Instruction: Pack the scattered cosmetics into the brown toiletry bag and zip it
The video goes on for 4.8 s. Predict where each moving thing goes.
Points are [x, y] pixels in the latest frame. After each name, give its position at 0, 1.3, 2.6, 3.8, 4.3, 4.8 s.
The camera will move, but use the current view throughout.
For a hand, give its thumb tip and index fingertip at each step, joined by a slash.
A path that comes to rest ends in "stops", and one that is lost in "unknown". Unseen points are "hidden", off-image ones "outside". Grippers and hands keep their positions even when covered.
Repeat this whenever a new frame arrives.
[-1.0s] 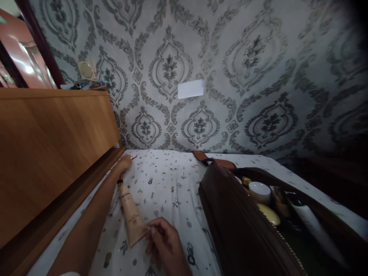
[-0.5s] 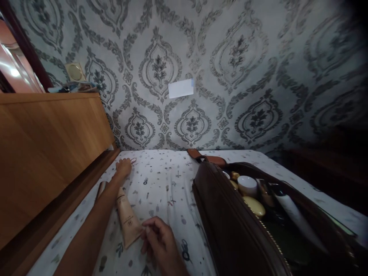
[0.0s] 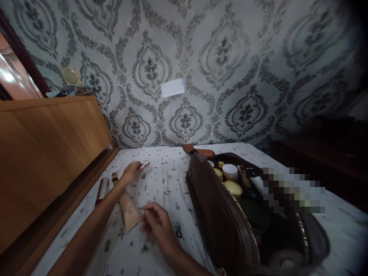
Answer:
small pink lip gloss tube: [144, 166] [161, 201] [162, 203] [191, 186] [277, 192] [243, 181]
left hand: [142, 168]/[142, 169] [157, 201]/[158, 202] [156, 203]/[157, 199] [196, 199]/[186, 165] [284, 199]/[275, 171] [246, 185]/[249, 178]
right hand: [144, 207]/[143, 211] [166, 199]/[165, 201] [167, 199]/[166, 201] [176, 196]/[163, 200] [171, 197]/[164, 205] [172, 196]/[163, 206]

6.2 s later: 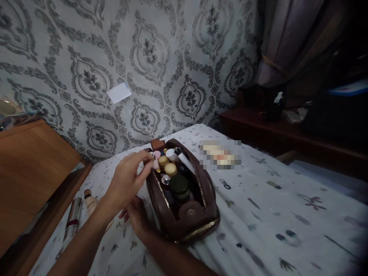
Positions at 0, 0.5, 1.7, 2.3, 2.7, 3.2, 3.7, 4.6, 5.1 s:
gold and dark brown cosmetic tube: [87, 193] [87, 193] hidden [106, 191] [117, 199] [115, 202] stops
left hand: [151, 163]/[154, 164] [120, 198]/[123, 198] [86, 200]/[91, 200] [95, 187]/[100, 188] [102, 196]/[114, 194] [102, 197]/[107, 203] [103, 199]/[109, 200] [101, 196]/[105, 210] [101, 197]/[112, 197]
right hand: [125, 194]/[123, 205] [121, 194]/[121, 203] [117, 198]/[119, 204] [114, 200]/[117, 203] [113, 202]/[117, 204] [109, 208]/[115, 206] [111, 207]/[116, 203] [111, 208]/[117, 202] [112, 204]/[117, 202]

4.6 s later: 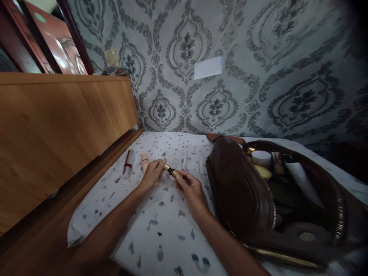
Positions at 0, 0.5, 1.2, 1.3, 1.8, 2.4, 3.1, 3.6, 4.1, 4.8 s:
gold and dark brown cosmetic tube: [171, 171] [172, 171] [173, 171] [173, 173] [173, 174] [174, 172] [173, 172] [175, 172] [175, 174] [177, 176]
left hand: [166, 159]/[163, 172] [166, 160]/[171, 165] [168, 163]/[169, 164] [168, 163]/[167, 168] [167, 163]/[166, 169] [167, 165]/[168, 167] [167, 163]/[164, 170] [168, 166]/[169, 167] [169, 165]/[168, 169] [170, 165]/[170, 167]
right hand: [175, 174]/[175, 172] [178, 171]/[176, 172] [180, 171]/[176, 174] [179, 172]/[175, 175] [179, 171]/[175, 176] [182, 170]/[177, 176] [179, 171]/[175, 175] [182, 170]/[176, 177] [181, 171]/[177, 177] [188, 168]/[176, 178]

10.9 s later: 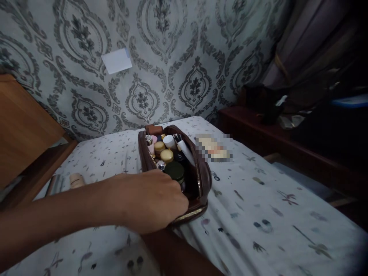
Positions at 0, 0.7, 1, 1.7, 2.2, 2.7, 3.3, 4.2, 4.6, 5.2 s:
gold and dark brown cosmetic tube: hidden hidden hidden hidden hidden [193, 177] [161, 158] hidden hidden hidden
left hand: [161, 212]/[164, 221] [173, 208]/[173, 221] [176, 211]/[179, 220] [175, 214]/[194, 225] [184, 204]/[193, 211] [193, 168]/[192, 174] [167, 145]/[162, 150] [162, 157]/[158, 159] [149, 160]/[152, 162] [152, 173]/[157, 171]

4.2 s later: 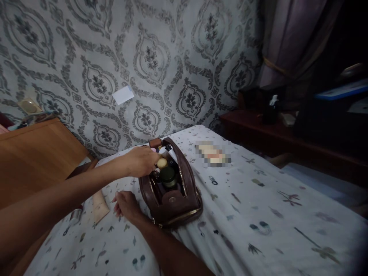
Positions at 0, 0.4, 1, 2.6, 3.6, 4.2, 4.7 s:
left hand: [154, 164]/[153, 167] [146, 167]/[149, 170] [148, 177]/[151, 176] [150, 178]/[155, 180] [118, 215]/[126, 209] [94, 200]/[92, 200] unknown

